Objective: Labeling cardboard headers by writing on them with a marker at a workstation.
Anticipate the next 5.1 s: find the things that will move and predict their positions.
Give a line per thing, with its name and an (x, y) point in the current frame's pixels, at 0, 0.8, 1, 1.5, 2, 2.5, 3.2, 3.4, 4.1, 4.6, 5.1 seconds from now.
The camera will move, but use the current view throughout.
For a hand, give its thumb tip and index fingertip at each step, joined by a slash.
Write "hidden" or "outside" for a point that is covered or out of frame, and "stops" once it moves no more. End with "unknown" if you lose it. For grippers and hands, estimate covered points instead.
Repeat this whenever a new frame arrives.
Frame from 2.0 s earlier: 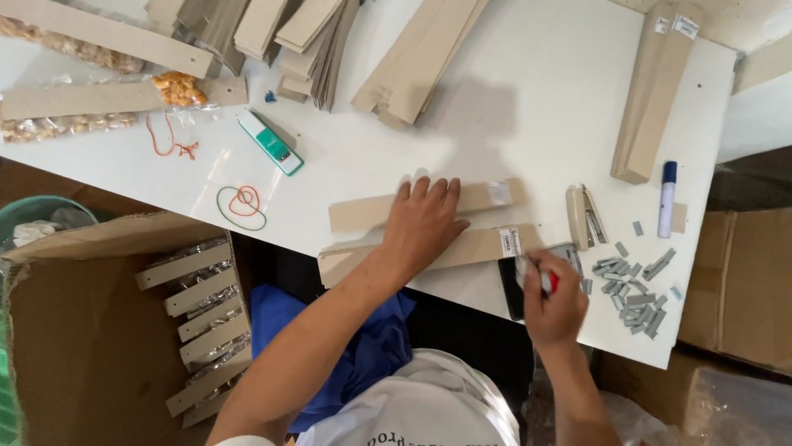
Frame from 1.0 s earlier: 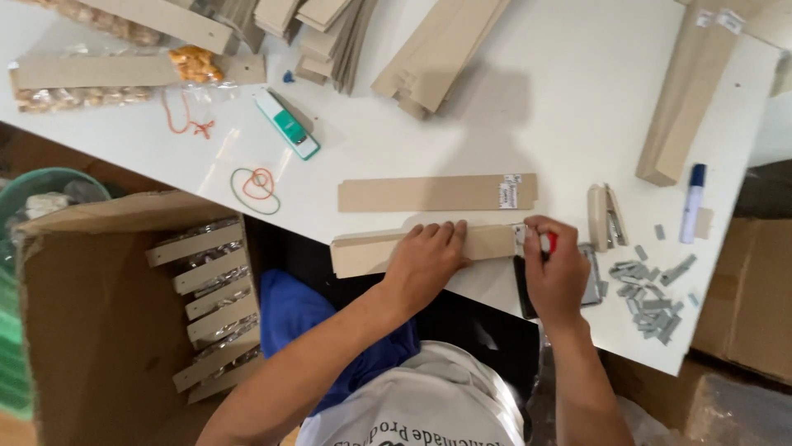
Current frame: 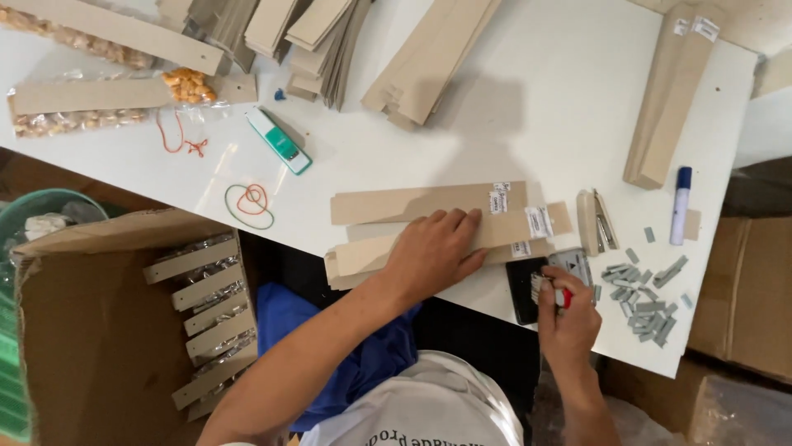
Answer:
red-handled stamp: (553, 294) (551, 288) (523, 246) (544, 284) (546, 296) (557, 278) (546, 291) (553, 292) (543, 291) (544, 264) (520, 245)
labeled cardboard strip: (452, 238) (425, 201) hidden hidden hidden hidden hidden hidden hidden hidden hidden
labeled cardboard strip: hidden (455, 225) (426, 199) (426, 199) hidden hidden hidden hidden hidden hidden hidden
labeled cardboard strip: hidden (441, 255) (435, 254) (448, 219) (425, 203) (425, 203) hidden hidden hidden hidden hidden
labeled cardboard strip: hidden hidden hidden (438, 257) (449, 248) (435, 239) (427, 205) (427, 205) (427, 205) hidden hidden
labeled cardboard strip: hidden hidden hidden hidden hidden hidden (438, 255) (438, 255) (441, 239) (427, 206) (427, 206)
left hand: (484, 254)/(475, 216) (471, 246)/(465, 208) (459, 255)/(454, 208) (461, 234)/(458, 198) (468, 264)/(456, 226) (449, 255)/(443, 232) (447, 273)/(446, 262) (453, 272)/(446, 235) (446, 257)/(437, 221) (449, 266)/(441, 232) (453, 258)/(445, 215)
right hand: (548, 287)/(556, 284) (543, 275)/(552, 278) (508, 236)/(520, 235) (534, 274)/(546, 275) (537, 285)/(548, 287) (546, 261)/(559, 268) (541, 280)/(549, 286) (545, 279)/(554, 283) (535, 281)/(543, 285) (534, 255)/(543, 250) (512, 233)/(521, 234)

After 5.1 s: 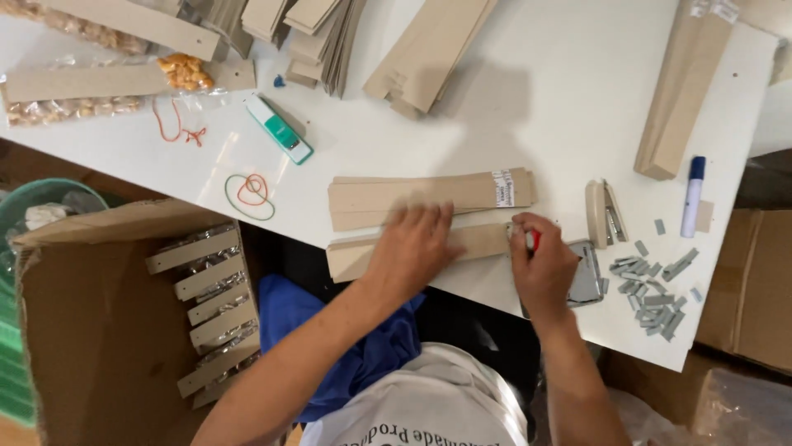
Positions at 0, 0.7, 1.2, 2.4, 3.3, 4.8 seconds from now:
red-handled stamp: (526, 238) (527, 232) (542, 256) (549, 282) (526, 234) (550, 282)
labeled cardboard strip: (436, 247) (431, 198) hidden hidden hidden hidden
labeled cardboard strip: hidden (435, 245) (431, 195) (428, 194) hidden hidden
labeled cardboard strip: hidden hidden (435, 244) (454, 219) (430, 190) hidden
labeled cardboard strip: hidden hidden hidden hidden (434, 245) (410, 185)
left hand: (456, 251)/(449, 206) (454, 260)/(446, 223) (462, 230)/(452, 187) (469, 236)/(460, 197) (461, 267)/(454, 222) (458, 231)/(450, 200)
right hand: (517, 226)/(527, 227) (516, 220)/(525, 221) (530, 243)/(542, 247) (542, 269)/(550, 273) (519, 222)/(527, 225) (544, 268)/(552, 272)

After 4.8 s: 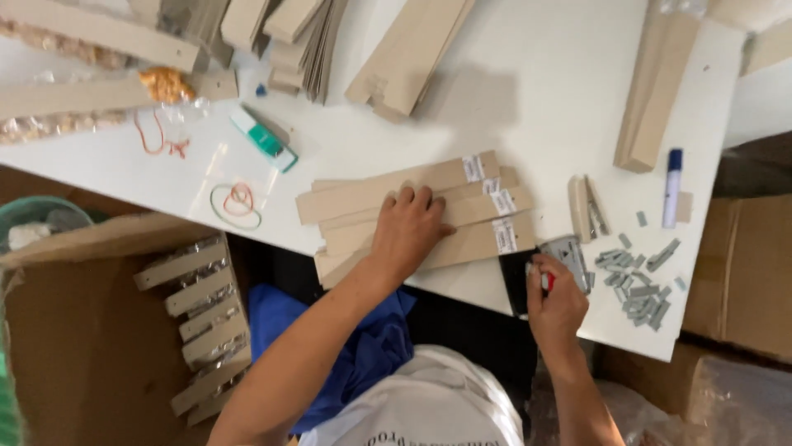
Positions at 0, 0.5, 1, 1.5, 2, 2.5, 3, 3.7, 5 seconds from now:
red-handled stamp: (541, 279) (543, 279) (545, 280) (544, 278) (544, 274) (549, 282) (542, 284) (528, 245) (521, 233)
labeled cardboard strip: (431, 250) (431, 250) (431, 250) (428, 248) (429, 247) (438, 237) (422, 201) hidden hidden
labeled cardboard strip: hidden hidden hidden hidden hidden hidden (431, 249) (417, 199) hidden
labeled cardboard strip: hidden hidden hidden hidden hidden hidden hidden (425, 248) (416, 194)
left hand: (448, 232)/(439, 202) (448, 230)/(439, 200) (443, 221)/(440, 218) (449, 263)/(448, 247) (447, 261)/(437, 227) (451, 253)/(438, 219) (456, 262)/(447, 224) (443, 260)/(434, 227) (445, 255)/(432, 224)
right hand: (534, 266)/(542, 270) (538, 267)/(546, 271) (540, 268)/(547, 271) (539, 267)/(546, 268) (528, 261)/(541, 262) (538, 267)/(549, 274) (533, 275)/(541, 276) (517, 231)/(525, 227) (508, 221)/(518, 224)

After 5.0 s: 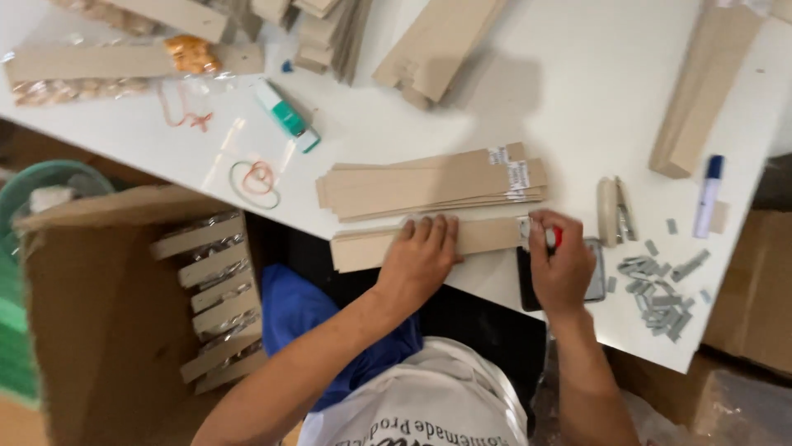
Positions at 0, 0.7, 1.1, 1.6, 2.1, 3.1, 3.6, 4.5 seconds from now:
red-handled stamp: (546, 235) (553, 249) (544, 251) (552, 279) (566, 278) (536, 241) (551, 282) (532, 233)
labeled cardboard strip: (442, 240) (435, 182) hidden hidden hidden hidden hidden hidden
labeled cardboard strip: hidden (444, 242) (437, 187) (431, 187) hidden hidden hidden hidden
labeled cardboard strip: hidden hidden (444, 243) (458, 217) (435, 182) hidden hidden hidden
labeled cardboard strip: hidden hidden hidden hidden (446, 240) (436, 187) (431, 189) hidden
labeled cardboard strip: hidden hidden hidden hidden hidden (442, 242) (463, 216) (434, 185)
left hand: (463, 252)/(452, 220) (456, 259)/(452, 221) (462, 227)/(455, 177) (465, 232)/(458, 198) (458, 256)/(453, 220) (462, 232)/(458, 184) (471, 234)/(456, 198) (465, 245)/(457, 199)
right hand: (533, 223)/(543, 226) (540, 232)/(552, 229) (535, 237)/(542, 241) (544, 267)/(554, 272) (557, 262)/(567, 263) (525, 229)/(534, 232) (543, 269)/(551, 274) (523, 217)/(530, 220)

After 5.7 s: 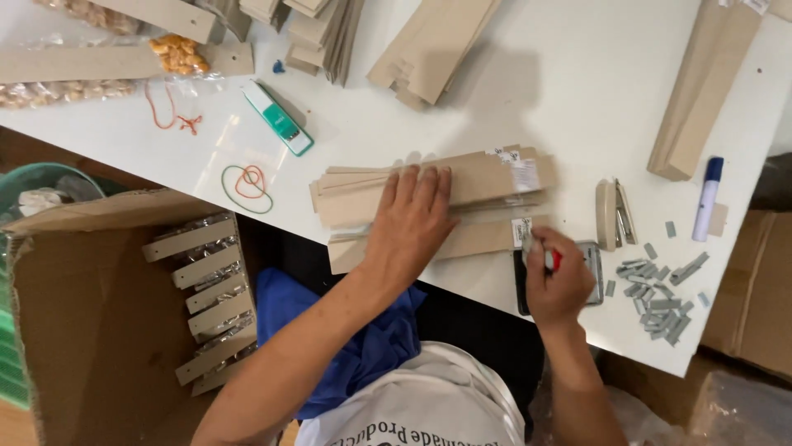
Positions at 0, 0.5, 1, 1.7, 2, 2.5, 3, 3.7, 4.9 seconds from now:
red-handled stamp: (544, 256) (546, 284) (554, 255) (553, 284) (548, 246) (549, 285) (557, 265) (563, 278) (532, 231)
labeled cardboard strip: (443, 190) (421, 182) hidden hidden hidden hidden hidden hidden hidden
labeled cardboard strip: (441, 243) (453, 228) (427, 183) hidden hidden hidden hidden hidden hidden
labeled cardboard strip: hidden hidden (441, 240) (454, 224) (425, 185) (425, 185) hidden hidden hidden
labeled cardboard strip: hidden hidden hidden hidden (440, 239) (453, 221) (427, 186) hidden hidden
labeled cardboard strip: hidden hidden hidden hidden hidden hidden (441, 240) (430, 188) hidden
labeled cardboard strip: hidden hidden hidden hidden hidden hidden hidden (446, 238) (433, 187)
left hand: (453, 220)/(446, 170) (459, 245)/(448, 213) (450, 256)/(445, 219) (453, 240)/(450, 210) (449, 254)/(449, 208) (445, 241)/(444, 205) (446, 260)/(443, 223) stops
right hand: (533, 243)/(542, 247) (538, 267)/(548, 274) (541, 244)/(552, 238) (547, 270)/(552, 275) (540, 229)/(547, 232) (540, 270)/(548, 274) (543, 248)/(555, 247) (551, 262)/(562, 267) (525, 221)/(534, 221)

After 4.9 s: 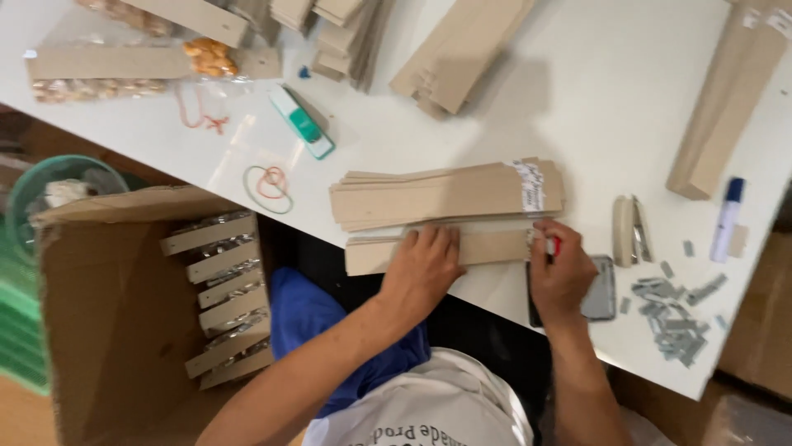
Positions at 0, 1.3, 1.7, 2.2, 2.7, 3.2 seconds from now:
red-handled stamp: (546, 244) (555, 244) (597, 310) (562, 287) (579, 286) (543, 242)
labeled cardboard strip: (454, 249) (444, 196) hidden hidden hidden hidden
labeled cardboard strip: hidden (453, 247) (464, 233) (444, 196) hidden hidden
labeled cardboard strip: hidden hidden hidden (455, 248) (443, 199) hidden
labeled cardboard strip: hidden hidden hidden hidden (462, 246) (453, 215)
left hand: (458, 268)/(455, 231) (460, 263)/(455, 230) (460, 252)/(459, 217) (455, 268)/(457, 232) (458, 268)/(459, 231) (454, 261)/(454, 227)
right hand: (539, 234)/(548, 234) (548, 230)/(554, 235) (592, 300)/(599, 298) (553, 275)/(561, 277) (568, 272)/(578, 275) (538, 235)/(543, 228)

